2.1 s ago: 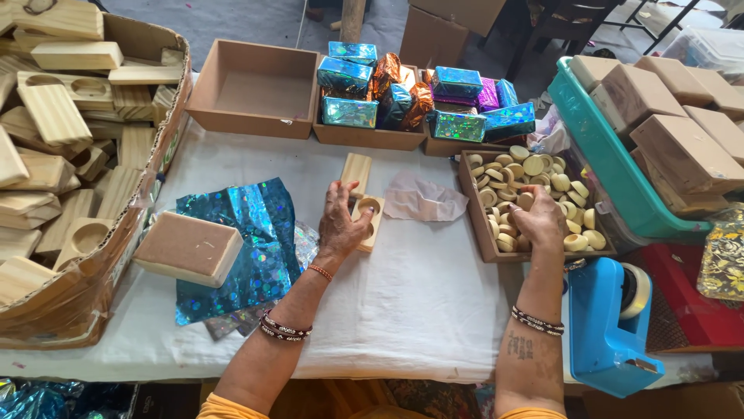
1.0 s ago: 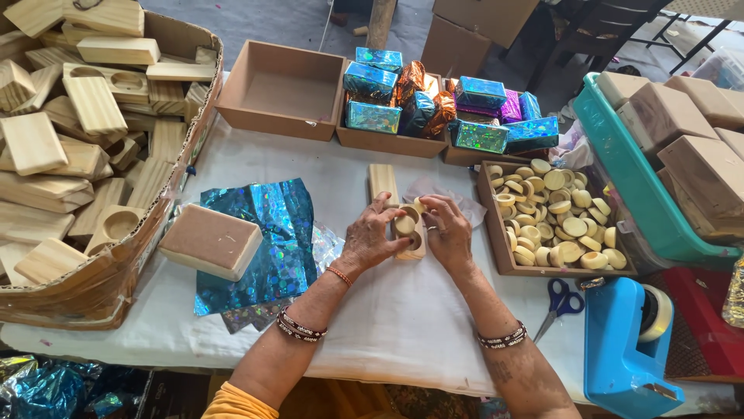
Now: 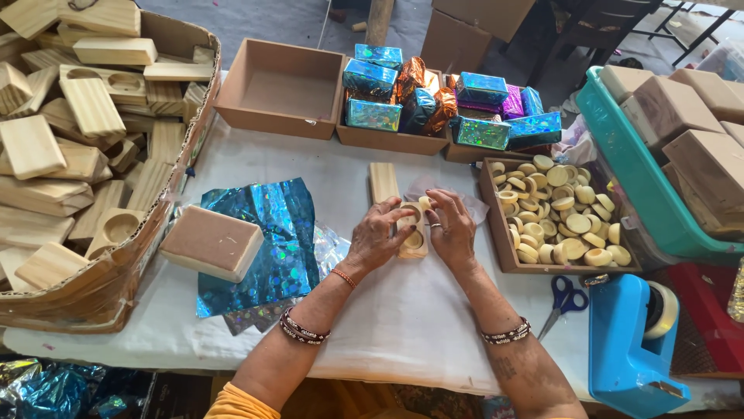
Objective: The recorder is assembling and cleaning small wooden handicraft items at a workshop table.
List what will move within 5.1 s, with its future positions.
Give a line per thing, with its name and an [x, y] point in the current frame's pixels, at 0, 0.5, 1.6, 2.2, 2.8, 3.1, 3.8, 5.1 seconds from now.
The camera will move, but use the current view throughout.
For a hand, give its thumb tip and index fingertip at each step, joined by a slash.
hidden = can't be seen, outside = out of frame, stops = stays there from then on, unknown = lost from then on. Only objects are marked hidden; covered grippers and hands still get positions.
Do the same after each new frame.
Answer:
flat wooden lid: [384, 183] [384, 183] [392, 182] [391, 182] [409, 186] [421, 188] [429, 195] [426, 192]
left hand: [413, 229]/[412, 216] [409, 228]/[408, 219] [399, 230]/[408, 215] [406, 232]/[409, 215] [397, 236]/[413, 217] [393, 229]/[412, 212] [407, 249]/[416, 199] [399, 241]/[411, 198]
right hand: [430, 213]/[430, 192] [551, 195]/[554, 181] [525, 215]/[533, 216] [546, 198]/[550, 193] [527, 208]/[540, 199] [531, 207]/[542, 201] [421, 228]/[421, 219] [426, 222]/[430, 218]

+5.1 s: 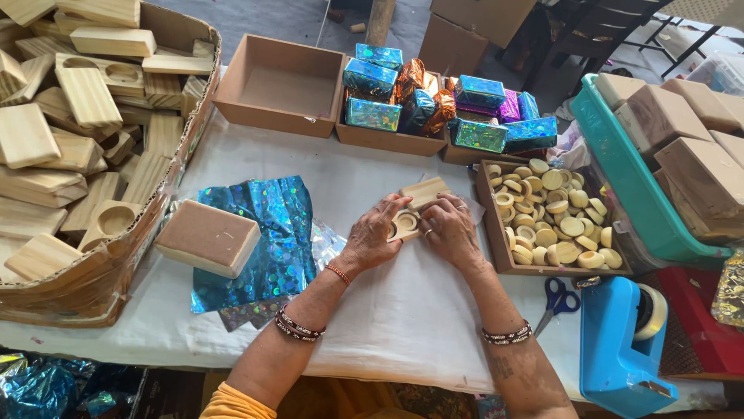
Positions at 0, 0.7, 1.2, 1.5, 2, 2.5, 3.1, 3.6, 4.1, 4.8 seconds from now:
wooden block with two round holes: [399, 228] [402, 228] [403, 227] [403, 228] [402, 228] [404, 227] [401, 226] [403, 224] [408, 216] [411, 206]
flat wooden lid: [424, 192] [426, 191] [427, 192] [426, 193] [425, 192] [428, 191] [429, 188] [430, 188] [434, 183] [450, 180]
left hand: [396, 240]/[409, 198] [403, 243]/[410, 217] [404, 242]/[411, 214] [401, 243]/[409, 204] [402, 244]/[411, 205] [402, 242]/[411, 201] [400, 241]/[415, 203] [397, 239]/[417, 202] [398, 227]/[423, 200] [400, 218]/[429, 201]
right hand: [423, 222]/[427, 218] [417, 224]/[424, 220] [427, 214]/[431, 211] [431, 223]/[426, 216] [427, 229]/[419, 223] [415, 227]/[415, 220] [411, 236]/[411, 224] [420, 228]/[413, 214] [422, 224]/[419, 205] [453, 196]/[446, 193]

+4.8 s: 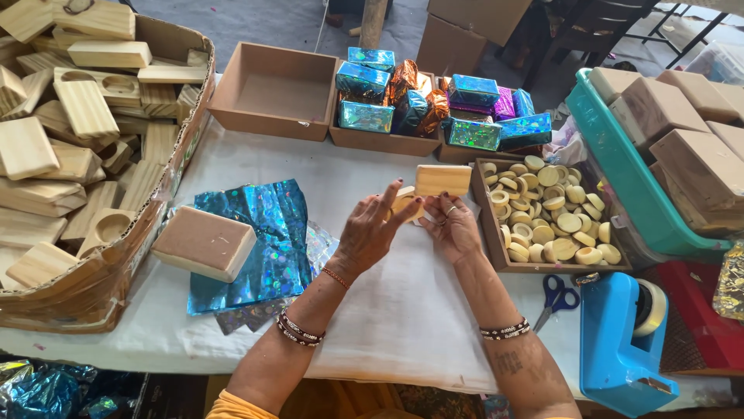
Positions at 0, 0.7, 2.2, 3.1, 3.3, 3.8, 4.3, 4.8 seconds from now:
wooden block with two round holes: [405, 206] [411, 202] [384, 209] stops
flat wooden lid: [443, 179] [455, 189] [398, 179] stops
left hand: [393, 218]/[421, 200] [389, 209]/[404, 189] [406, 232]/[404, 206] [402, 230]/[397, 207] stops
right hand: [447, 195]/[441, 192] [479, 186]/[446, 180] [421, 209]/[410, 210] [426, 204]/[427, 200] [452, 194]/[455, 192] [471, 192]/[491, 168] [401, 227]/[404, 203] [406, 229]/[402, 200]

